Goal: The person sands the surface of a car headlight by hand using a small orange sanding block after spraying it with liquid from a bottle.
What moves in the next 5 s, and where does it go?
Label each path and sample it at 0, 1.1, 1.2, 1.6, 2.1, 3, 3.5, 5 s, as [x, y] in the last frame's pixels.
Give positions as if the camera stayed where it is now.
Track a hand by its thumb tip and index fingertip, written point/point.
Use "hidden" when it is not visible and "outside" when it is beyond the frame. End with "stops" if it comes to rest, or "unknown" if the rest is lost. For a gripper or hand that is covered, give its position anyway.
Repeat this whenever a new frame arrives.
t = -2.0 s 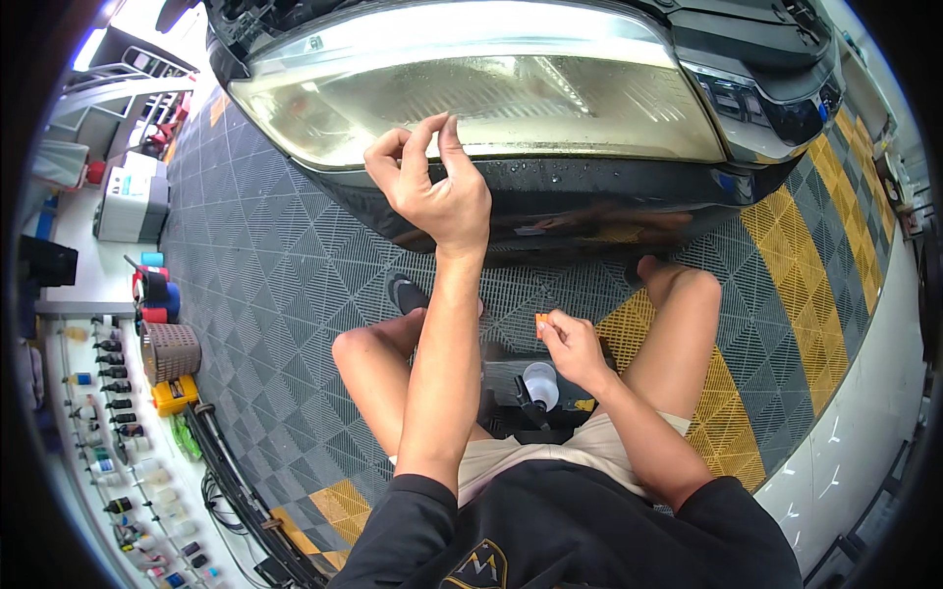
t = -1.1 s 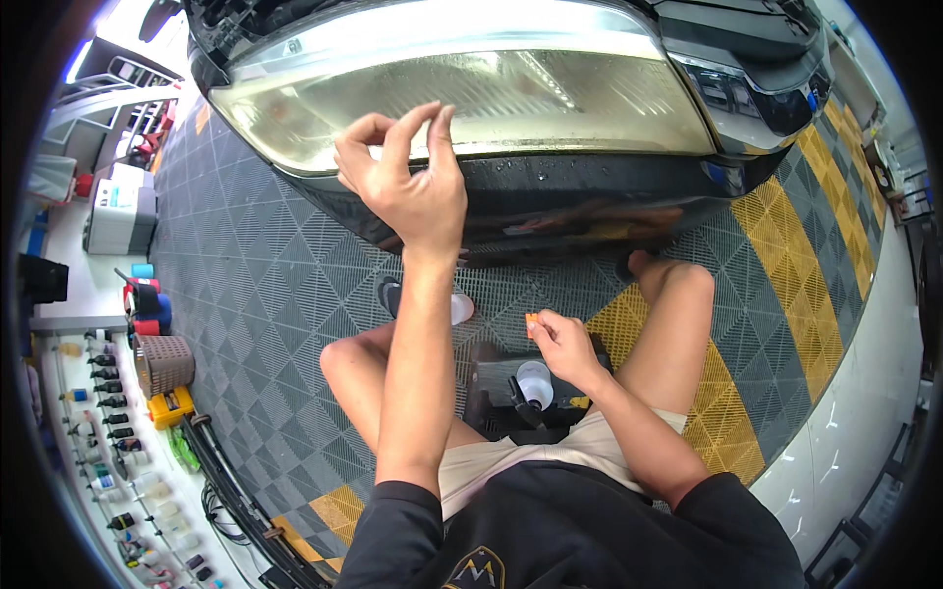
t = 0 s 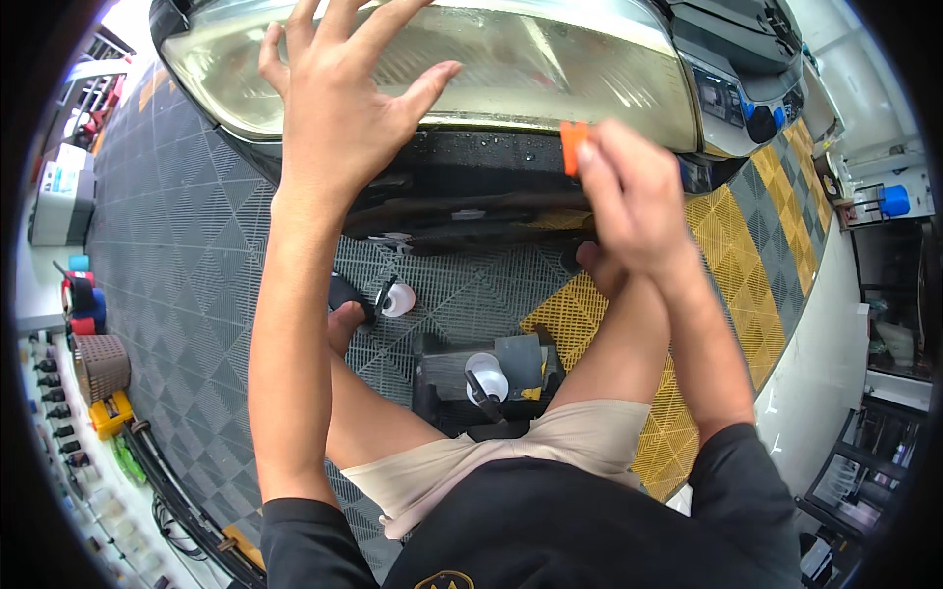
small orange sanding block: [573, 146] [495, 53] [505, 59] [505, 59] [534, 36] [490, 48] [489, 65] hidden
left hand: [433, 74]/outside [422, 55]/outside stops
right hand: [570, 157]/[582, 163] [523, 63]/[517, 52] [531, 63]/[525, 53] [530, 72]/[527, 56] [531, 55]/[554, 48] [509, 62]/[499, 48] [513, 72]/[500, 59] [533, 89]/[512, 78]

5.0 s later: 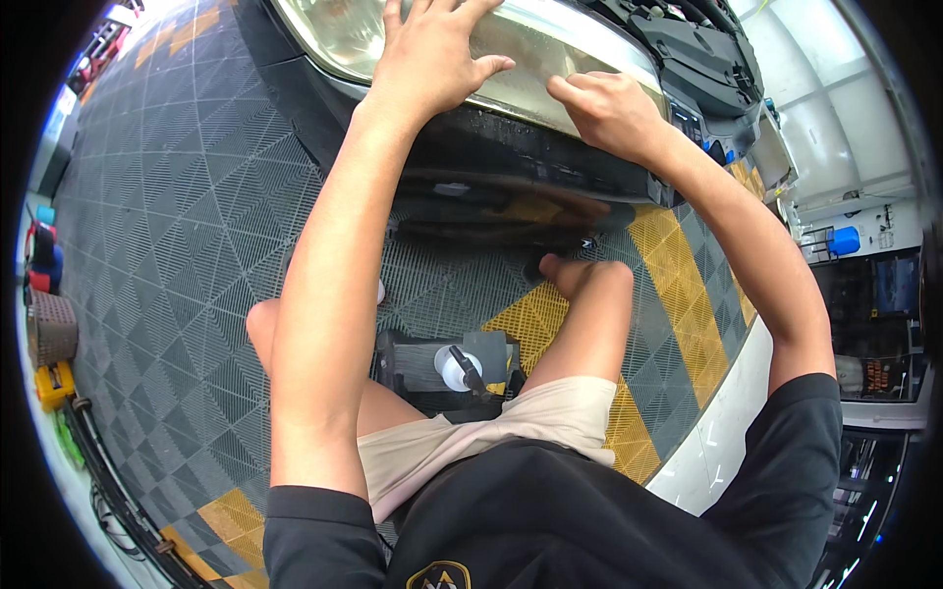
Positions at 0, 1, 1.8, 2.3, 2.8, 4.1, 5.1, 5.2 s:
small orange sanding block: hidden hidden hidden [540, 80] [548, 66] hidden [571, 85] [595, 96]
right hand: [565, 101]/[555, 89] [567, 93]/[561, 82] [566, 94]/[560, 82] [552, 91]/[550, 81] [560, 82]/[560, 73] [546, 106]/[548, 97] [569, 88]/[571, 96] [591, 96]/[588, 110]

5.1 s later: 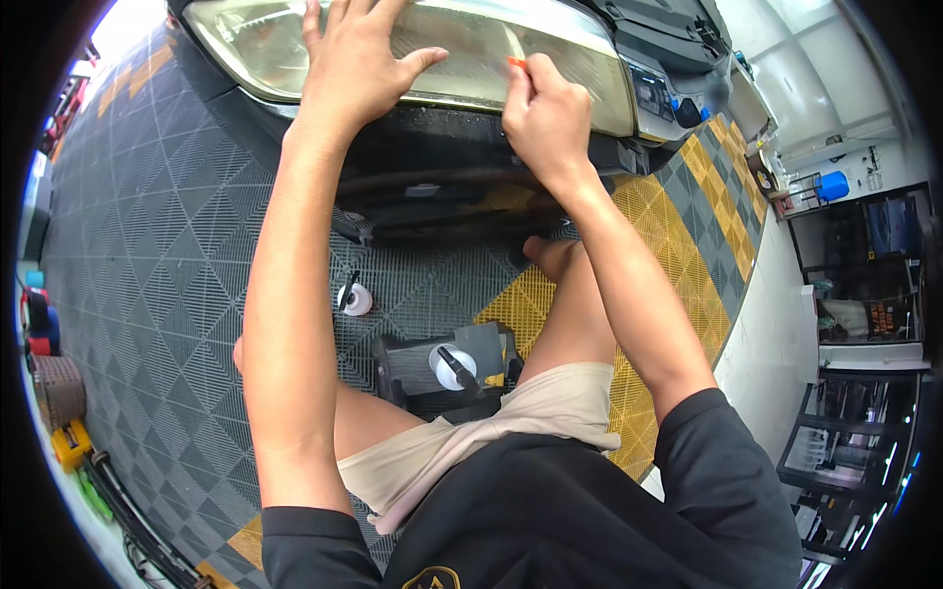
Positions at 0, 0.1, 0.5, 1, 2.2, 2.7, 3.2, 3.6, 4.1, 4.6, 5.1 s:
small orange sanding block: [517, 63] [545, 71] [522, 64] [564, 70] [517, 57] [531, 59] [502, 53] [506, 58] [521, 66] [521, 62] [478, 91]
right hand: [514, 67]/[518, 76] [540, 71]/[539, 87] [520, 65]/[518, 78] [555, 73]/[549, 82] [514, 59]/[512, 69] [521, 60]/[519, 70] [498, 56]/[500, 64] [507, 62]/[505, 67] [519, 67]/[516, 83] [520, 62]/[517, 64] [474, 91]/[477, 104]

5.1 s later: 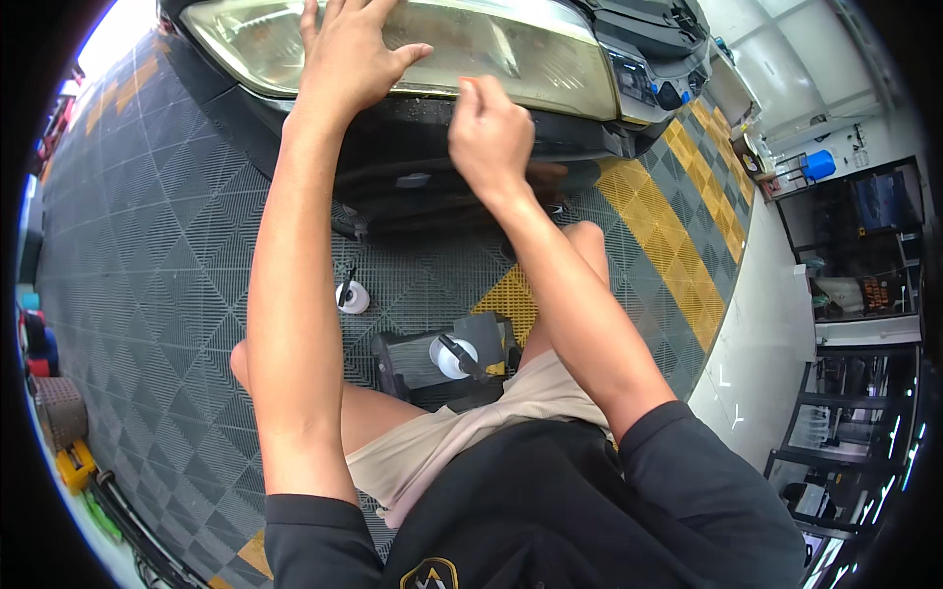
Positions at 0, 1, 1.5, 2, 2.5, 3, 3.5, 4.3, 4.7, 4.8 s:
small orange sanding block: [467, 81] [507, 67] [502, 60] [492, 58] [509, 61] [415, 59] [467, 57] [488, 249] [475, 278] [474, 278]
left hand: [420, 49]/outside [408, 49]/outside [422, 44]/outside [407, 47]/outside [411, 28]/outside [398, 31]/outside [386, 38]/outside [423, 60]/outside [394, 58]/outside [391, 57]/outside
right hand: [464, 81]/[467, 94] [504, 68]/[504, 84] [499, 62]/[498, 74] [492, 59]/[489, 72] [495, 58]/[487, 74] [416, 61]/[418, 73] [465, 56]/[462, 73] [494, 242]/[494, 259] [480, 275]/[480, 285] [477, 274]/[478, 283]

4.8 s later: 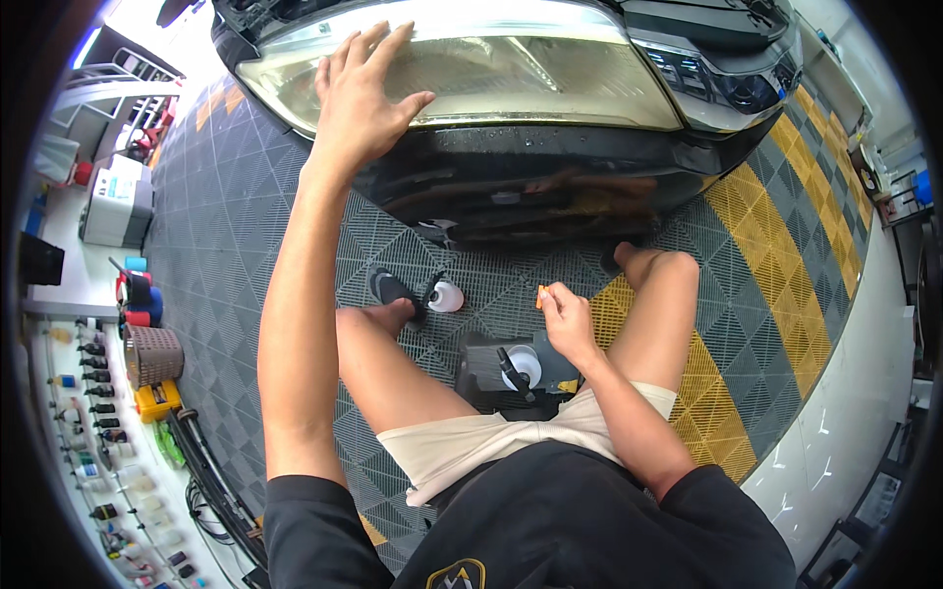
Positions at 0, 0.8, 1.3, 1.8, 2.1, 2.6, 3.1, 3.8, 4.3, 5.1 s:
small orange sanding block: [541, 296] [520, 289] [516, 92] [482, 80] [462, 100] [538, 87] [544, 76] [579, 71] [477, 71] [483, 91]
left hand: [423, 90]/[410, 23] [472, 86]/[423, 18] [454, 87]/[404, 22] [435, 89]/[405, 22] [429, 85]/[404, 20] [425, 87]/[407, 26] unknown
right hand: [544, 293]/[545, 302] [523, 289]/[522, 298] [511, 94]/[520, 111] [481, 84]/[490, 102] [459, 106]/[469, 121] [532, 87]/[538, 110] [542, 78]/[543, 96] [571, 72]/[573, 91] [475, 79]/[482, 91] [490, 94]/[497, 107]

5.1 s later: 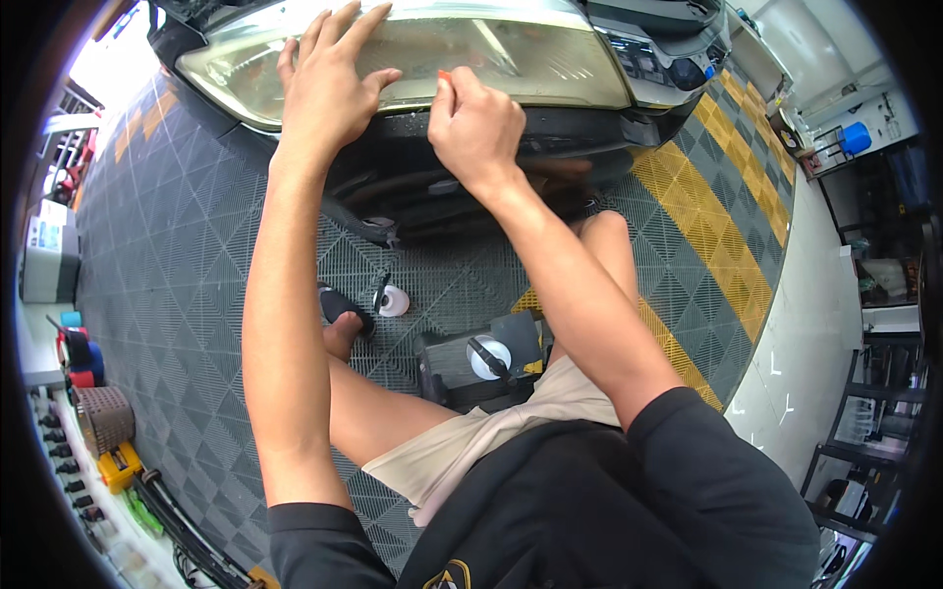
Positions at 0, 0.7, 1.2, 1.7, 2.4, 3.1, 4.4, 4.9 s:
small orange sanding block: [445, 77] [519, 227] [516, 225] [513, 225] [502, 225] [506, 223] [429, 72] [498, 40]
left hand: [388, 65]/[387, 3] [433, 77]/[377, 5] [444, 79]/[379, 8] [440, 78]/[385, 8] [441, 79]/[383, 9] [440, 77]/[383, 8] [389, 80]/[384, 13] [377, 71]/[388, 11]
right hand: [453, 79]/[458, 92] [522, 224]/[526, 239] [519, 223]/[522, 239] [514, 223]/[520, 239] [505, 223]/[510, 237] [509, 221]/[516, 236] [439, 77]/[443, 87] [485, 43]/[485, 58]

